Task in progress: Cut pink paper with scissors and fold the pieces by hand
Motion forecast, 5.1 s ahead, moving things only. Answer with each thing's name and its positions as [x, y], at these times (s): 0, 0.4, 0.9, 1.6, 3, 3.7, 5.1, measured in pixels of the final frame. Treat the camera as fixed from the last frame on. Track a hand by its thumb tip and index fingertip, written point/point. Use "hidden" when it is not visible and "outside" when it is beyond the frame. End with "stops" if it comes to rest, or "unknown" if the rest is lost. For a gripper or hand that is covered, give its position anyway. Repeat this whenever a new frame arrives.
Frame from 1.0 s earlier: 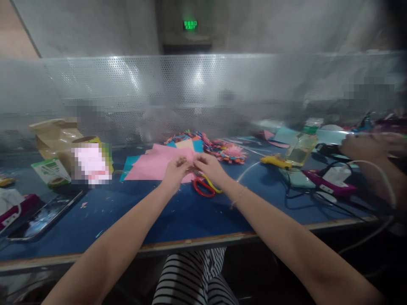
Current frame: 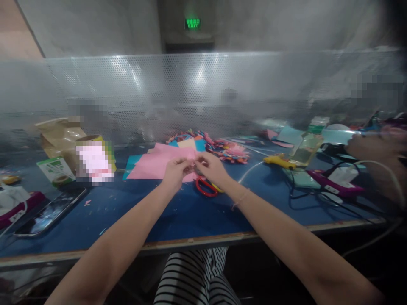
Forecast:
left hand: [194, 161]/[192, 163] [194, 161]/[192, 163] [194, 162]/[192, 163] [193, 162]/[189, 161] [196, 169]/[193, 168] [193, 166]/[194, 166] [172, 171]/[168, 169]

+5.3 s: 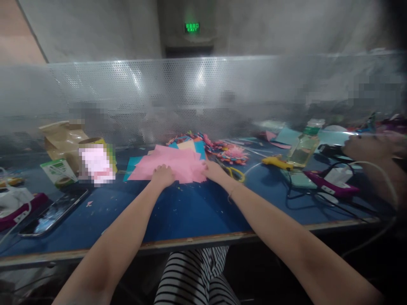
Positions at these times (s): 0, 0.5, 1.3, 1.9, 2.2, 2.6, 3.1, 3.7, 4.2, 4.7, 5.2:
left hand: [174, 174]/[170, 170] [185, 178]/[185, 169] [190, 165]/[185, 166] [186, 163]/[187, 165] unknown
right hand: [203, 172]/[202, 165] [207, 161]/[205, 158] [197, 164]/[195, 158] [189, 168]/[186, 166] [190, 167]/[185, 165] [191, 165]/[192, 154] [195, 161]/[193, 157] [196, 160]/[196, 158] stops

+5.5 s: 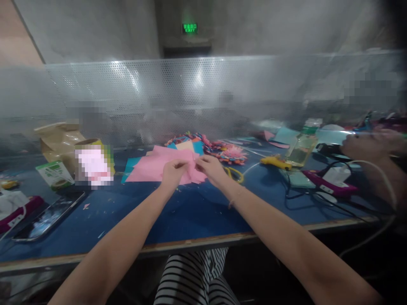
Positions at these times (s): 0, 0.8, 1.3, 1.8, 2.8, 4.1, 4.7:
right hand: [194, 159]/[196, 163] [188, 167]/[192, 171] [186, 170]/[190, 174] [187, 167]/[191, 172] [194, 161]/[197, 163] [197, 163]/[195, 156] [197, 167]/[190, 161]

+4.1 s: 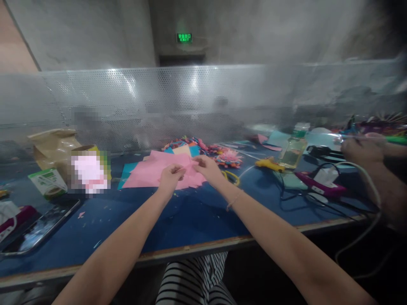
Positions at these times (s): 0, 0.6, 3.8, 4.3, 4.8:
scissors with red and yellow handles: [227, 176] [227, 176] [195, 176] stops
small pink paper piece: [188, 167] [186, 168] [174, 161] stops
left hand: [186, 170]/[184, 170] [184, 168]/[182, 167] [176, 161]/[175, 167] stops
right hand: [194, 167]/[192, 160] [194, 172]/[187, 166] [193, 176]/[189, 180] [191, 177]/[188, 178] [187, 177]/[187, 177]

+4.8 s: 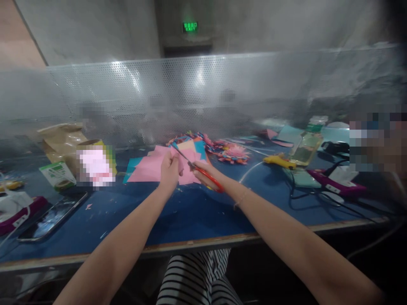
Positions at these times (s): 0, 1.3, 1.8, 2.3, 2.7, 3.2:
scissors with red and yellow handles: [198, 170] hidden [204, 166] [217, 166] [233, 170] [233, 170]
small pink paper piece: [176, 155] [178, 157] [181, 160] [186, 163] [194, 163] [196, 165]
left hand: [178, 155]/[177, 160] [182, 157]/[179, 163] [183, 158]/[181, 162] [186, 167]/[190, 166] [191, 168]/[194, 161] [197, 169]/[191, 169]

